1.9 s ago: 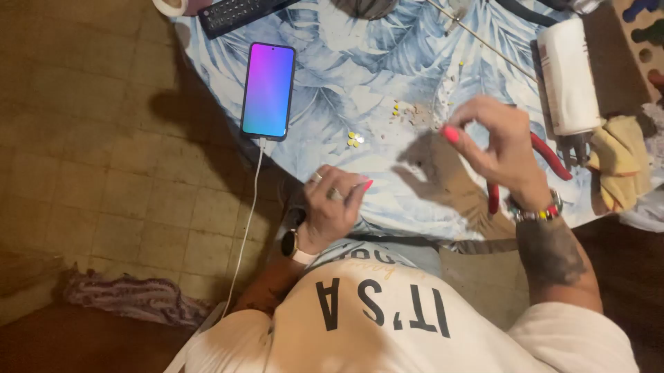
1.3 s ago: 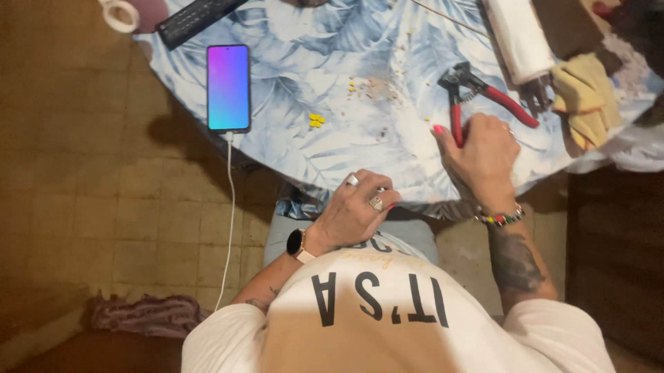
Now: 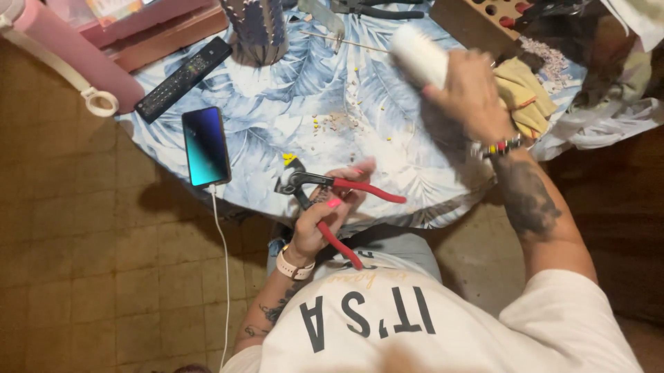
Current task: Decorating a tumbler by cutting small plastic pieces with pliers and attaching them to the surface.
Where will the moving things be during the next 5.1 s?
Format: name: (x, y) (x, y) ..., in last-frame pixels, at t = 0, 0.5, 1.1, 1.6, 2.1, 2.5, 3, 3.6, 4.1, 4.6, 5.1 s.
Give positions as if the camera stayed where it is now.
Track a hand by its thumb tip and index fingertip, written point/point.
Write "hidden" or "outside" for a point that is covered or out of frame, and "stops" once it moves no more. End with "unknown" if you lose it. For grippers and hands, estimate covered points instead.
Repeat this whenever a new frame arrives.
red-handled cutting pliers: (327, 199) (322, 197) (211, 223) (163, 238) (148, 236) (143, 240) (154, 237) (155, 231) (163, 221) (174, 215) (193, 204)
white glue bottle: (431, 64) (332, 160) (216, 175) (173, 190) (172, 188) (168, 194) (181, 190) (186, 189) (195, 184) (201, 180) (209, 171)
yellow cloth: (524, 97) (524, 97) (503, 68) (333, 164) (318, 121) (315, 111) (326, 97) (375, 91) (366, 68) (398, 51) (347, 132)
left hand: (338, 202)/(357, 178) (324, 202)/(330, 182) (219, 232)/(206, 221) (183, 244)/(164, 241) (174, 242)/(167, 235) (171, 248)/(160, 239) (176, 244)/(175, 235) (179, 237)/(176, 228) (189, 228)/(183, 220) (193, 227)/(184, 211) (208, 217)/(197, 209)
right hand: (426, 90)/(450, 63) (377, 218)/(360, 167) (510, 91)/(511, 62) (344, 192)/(318, 174) (323, 146)/(297, 120) (298, 132)/(298, 116) (304, 127)/(294, 115) (352, 123)/(353, 100) (348, 87)/(352, 72) (374, 83)/(392, 75) (339, 161)/(323, 133)

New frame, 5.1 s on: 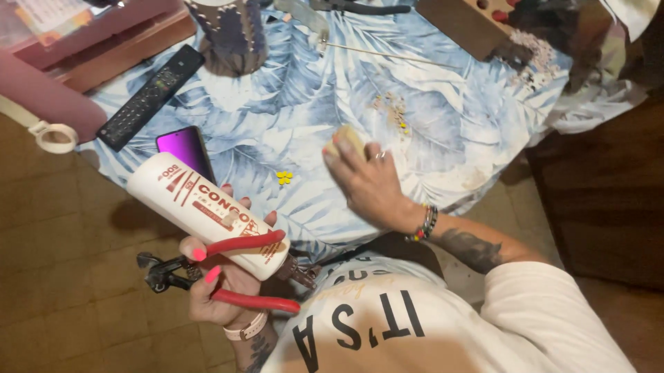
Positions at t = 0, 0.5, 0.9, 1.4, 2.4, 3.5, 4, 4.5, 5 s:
red-handled cutting pliers: (207, 275) (217, 275) (211, 276) (222, 276) (237, 268) (312, 220) (438, 103) (460, 75) (469, 137)
white glue bottle: (212, 218) (221, 219) (214, 220) (227, 221) (244, 209) (326, 175) (440, 93) (434, 66) (431, 49)
yellow cloth: (348, 145) (431, 92) (424, 61) (348, 66) (425, 93) (500, 79) (516, 131) stops
left hand: (218, 273)/(204, 267) (228, 277)/(213, 268) (217, 276)/(203, 263) (230, 280)/(217, 265) (247, 271)/(237, 254) (324, 223)/(319, 184) (444, 102)/(457, 82) (459, 60)/(447, 35) (425, 35)/(446, 26)
right hand: (343, 178)/(324, 150) (425, 105)/(412, 90) (428, 53)/(406, 40) (330, 97)/(328, 68) (409, 123)/(399, 94) (490, 112)/(470, 94) (465, 136)/(484, 66) (467, 114)/(488, 46) (465, 172)/(469, 136)

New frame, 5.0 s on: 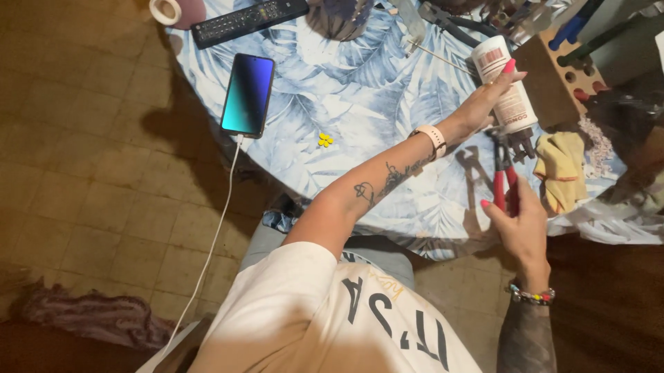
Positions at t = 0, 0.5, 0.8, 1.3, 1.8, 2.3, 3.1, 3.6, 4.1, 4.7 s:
red-handled cutting pliers: (504, 174) (487, 160) (481, 151) stops
tumbler with purple flower mosaic: (340, 15) (340, 15) (340, 15) (340, 15) (340, 15) outside (368, 80) (379, 80) (360, 48) (341, 36)
left hand: (508, 71)/(529, 75) (492, 132)/(487, 113) (434, 152)/(456, 151) (417, 229)/(446, 158) (301, 165)/(354, 114) (257, 135)/(300, 90) (318, 48)/(370, 47) (342, 74)/(370, 73) (315, 32)/(354, 27) (295, 15)/(325, 3)
right hand: (486, 203)/(503, 176) (464, 181)/(504, 150) (471, 170)/(501, 141) (493, 168)/(439, 104) (346, 7)/outside outside (394, 65)/(372, 56) (403, 67)/(385, 62) (530, 45)/(542, 33) (359, 135)/(358, 135)

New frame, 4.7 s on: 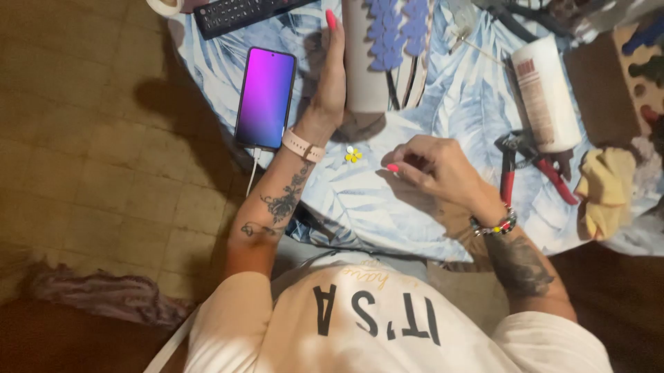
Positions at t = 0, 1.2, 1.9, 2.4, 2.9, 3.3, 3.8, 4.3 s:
tumbler with purple flower mosaic: (387, 47) (396, 23) (434, 39) (448, 61) (414, 66) (383, 57) (375, 60) (382, 61)
left hand: (333, 20)/(369, 1) (344, 33)/(382, 34) (371, 20)/(384, 44) (368, 21)/(383, 51) (352, 35)/(372, 50) (340, 15)/(363, 36) (329, 20)/(347, 40) (345, 25)/(364, 53)
right hand: (398, 164)/(396, 164) (391, 165)/(397, 159) (393, 171)/(398, 162) (394, 173)/(396, 163) (410, 168)/(419, 155) (395, 131)/(410, 145) stops

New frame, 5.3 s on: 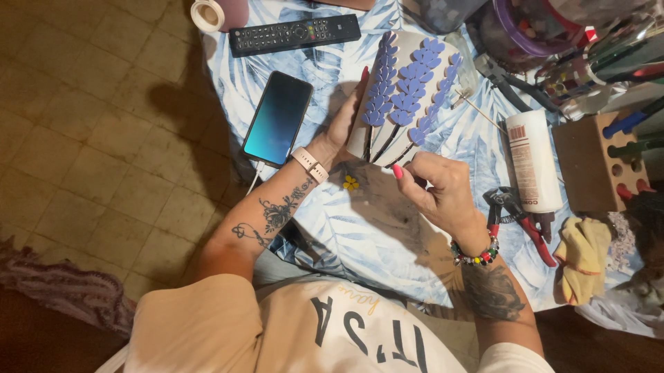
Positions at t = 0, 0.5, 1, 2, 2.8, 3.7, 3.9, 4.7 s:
left hand: (377, 72)/(392, 94) (376, 65)/(388, 94) (376, 68)/(386, 94) (384, 70)/(391, 99) (386, 70)/(400, 90) (385, 69)/(391, 92) (381, 69)/(397, 90) (367, 65)/(398, 74)
right hand: (395, 167)/(406, 186) (395, 166)/(406, 186) (395, 167)/(406, 187) (399, 191)/(409, 190) (410, 168)/(412, 182) (406, 167)/(412, 182) (407, 164)/(413, 182) (393, 187)/(405, 138)

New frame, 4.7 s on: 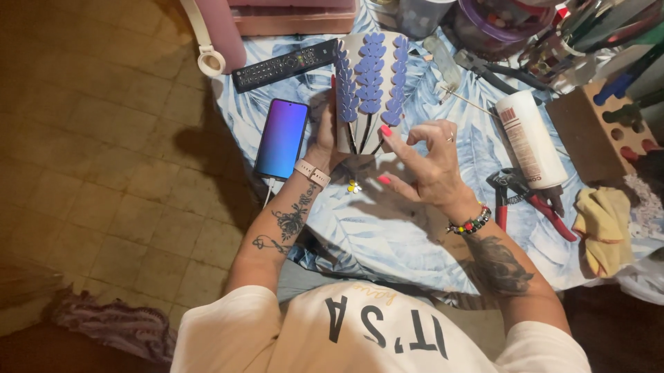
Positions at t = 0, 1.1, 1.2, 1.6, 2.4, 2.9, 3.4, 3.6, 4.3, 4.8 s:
tumbler with purple flower mosaic: (370, 93) (374, 95) (373, 96) (372, 93) (362, 82) (368, 84) (358, 80) (364, 83) (372, 91) (376, 90)
left hand: (341, 77)/(369, 80) (344, 80)/(375, 80) (343, 79)/(374, 79) (340, 68)/(363, 87) (358, 78)/(387, 84) (352, 89)/(394, 94) (319, 82)/(355, 66) (321, 83)/(354, 66) (328, 83)/(369, 70) (332, 85)/(363, 68)
right hand: (380, 179)/(383, 133) (384, 173)/(384, 145) (384, 172)/(385, 146) (383, 180)/(380, 149) (385, 168)/(391, 124) (387, 165)/(390, 128) (453, 121)/(443, 139) (435, 124)/(432, 135) (379, 176)/(371, 149) (446, 139)/(431, 135)

